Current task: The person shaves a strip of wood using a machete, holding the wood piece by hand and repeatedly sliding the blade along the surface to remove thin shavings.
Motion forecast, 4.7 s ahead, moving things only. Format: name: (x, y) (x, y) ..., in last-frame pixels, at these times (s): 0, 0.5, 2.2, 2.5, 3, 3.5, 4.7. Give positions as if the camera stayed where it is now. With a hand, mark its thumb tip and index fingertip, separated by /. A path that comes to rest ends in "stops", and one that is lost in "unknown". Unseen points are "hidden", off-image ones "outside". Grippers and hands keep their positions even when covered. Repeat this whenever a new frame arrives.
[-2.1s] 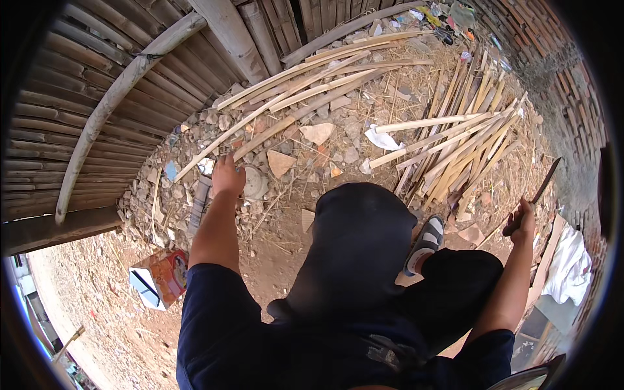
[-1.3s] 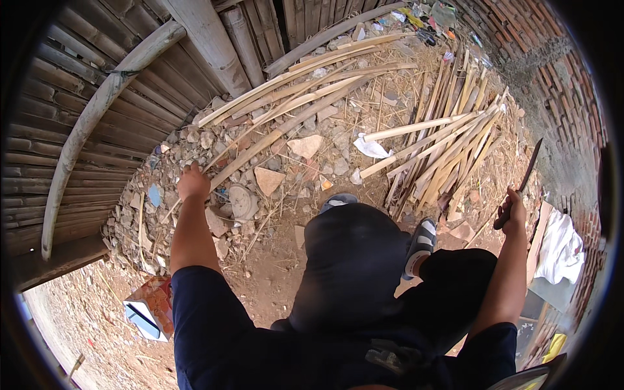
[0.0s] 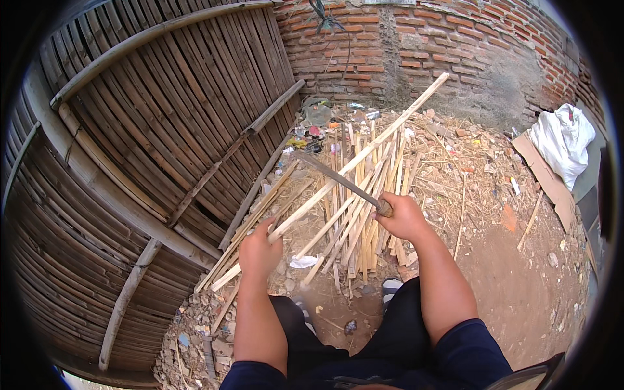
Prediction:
machete with wooden handle: (349, 184) (375, 161) (352, 189) (373, 169) (343, 194) (321, 228) (330, 225)
long pale wood strip: (331, 182) (329, 185) (342, 179) (343, 179) (344, 175) (339, 189) (332, 186)
right hand: (373, 217)/(380, 206) (391, 202)/(401, 197) (384, 212)/(393, 205) (392, 204)/(400, 198) (379, 214)/(389, 208) (364, 236)/(368, 222) (374, 235)/(379, 223)

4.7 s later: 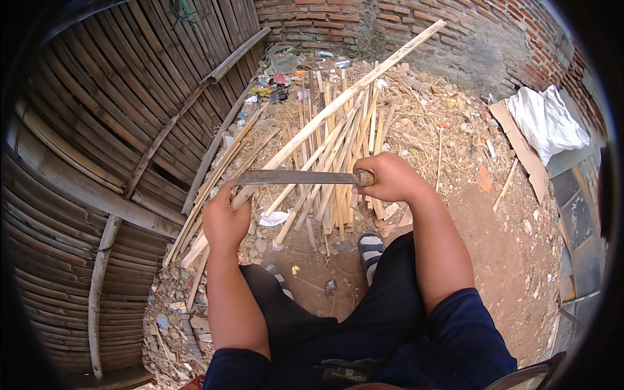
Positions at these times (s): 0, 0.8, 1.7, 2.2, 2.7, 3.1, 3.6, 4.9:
machete with wooden handle: (305, 177) (334, 133) (345, 121) (350, 109) (312, 151) (329, 132) (359, 99) (352, 104)
long pale wood strip: (305, 133) (304, 128) (311, 134) (309, 139) (309, 139) (301, 128) (287, 128) (294, 133)
right hand: (357, 188)/(362, 174) (364, 169)/(371, 158) (374, 160)/(382, 151) (369, 154)/(379, 149) (357, 172)/(364, 160) (364, 166)/(372, 156) (378, 149)/(387, 143) (377, 148)/(384, 141)

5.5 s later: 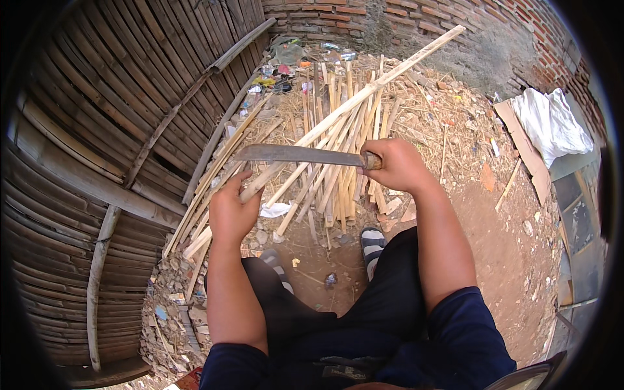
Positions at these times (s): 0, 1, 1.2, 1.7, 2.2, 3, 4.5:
machete with wooden handle: (314, 156) (366, 96) (314, 151) (372, 92) (313, 150) (349, 112) (361, 104)
right hand: (363, 168)/(371, 156) (382, 149)/(391, 142) (357, 176)/(363, 161) (383, 146)/(393, 135) (357, 170)/(367, 158) (369, 155)/(378, 147) (379, 152)/(388, 146)

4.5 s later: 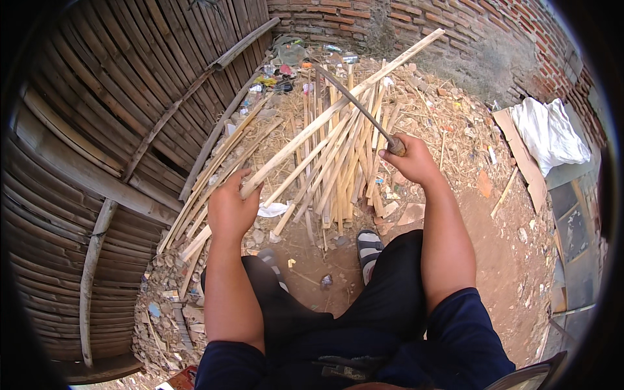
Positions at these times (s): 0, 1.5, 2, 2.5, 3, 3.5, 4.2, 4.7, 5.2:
machete with wooden handle: (361, 107) (320, 148) (359, 103) (340, 118) (304, 162) (354, 107) (364, 106) (371, 97) (322, 150)
long pale wood strip: (307, 133) (315, 128) (304, 126) (312, 126) (312, 127) (306, 126) (303, 121) (296, 120) (301, 122)
right hand: (377, 156)/(386, 150) (360, 174)/(369, 163) (376, 152)/(387, 145) (372, 156)/(381, 146) (354, 175)/(362, 164) (376, 154)/(385, 146) (380, 154)/(389, 148) (385, 149)/(394, 143) (365, 173)/(372, 161)

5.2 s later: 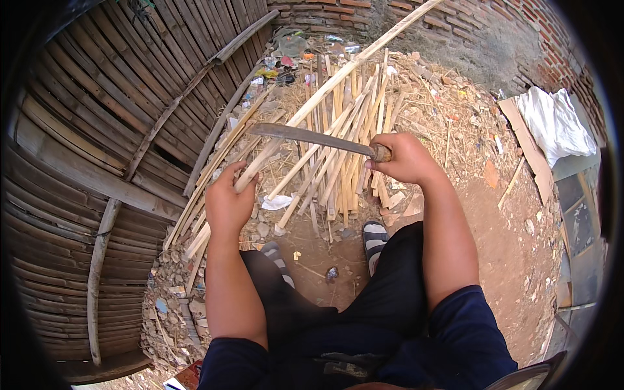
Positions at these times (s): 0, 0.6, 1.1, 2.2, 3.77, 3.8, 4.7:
machete with wooden handle: (326, 140) (321, 149) (357, 105) (351, 109) (388, 83) (388, 82) (344, 115)
right hand: (370, 163)/(377, 151) (367, 171)/(375, 159) (381, 154)/(389, 142) (379, 152)/(388, 142) (398, 136)/(409, 131) (400, 136)/(411, 131) (382, 159)/(389, 147)

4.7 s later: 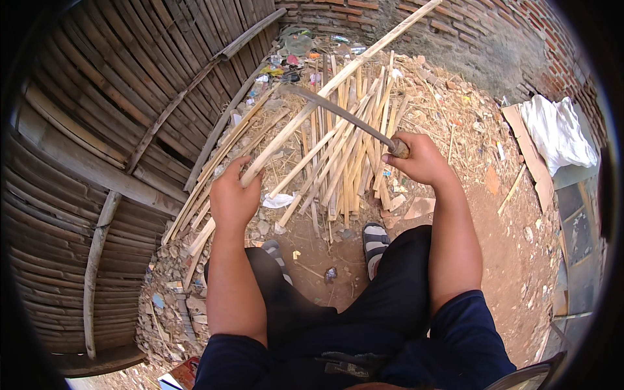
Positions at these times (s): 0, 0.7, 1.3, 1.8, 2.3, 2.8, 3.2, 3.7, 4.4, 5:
machete with wooden handle: (348, 116) (336, 135) (364, 106) (389, 87) (337, 130) (334, 142) (383, 92) (345, 121) (354, 111) (337, 126)
right hand: (384, 161)/(392, 149) (378, 169)/(384, 156) (390, 155)/(397, 142) (399, 140)/(409, 132) (378, 165)/(385, 153) (378, 171)/(384, 159) (395, 145)/(405, 138) (380, 160)/(387, 149) (381, 158)/(388, 150) (375, 163)/(383, 152)

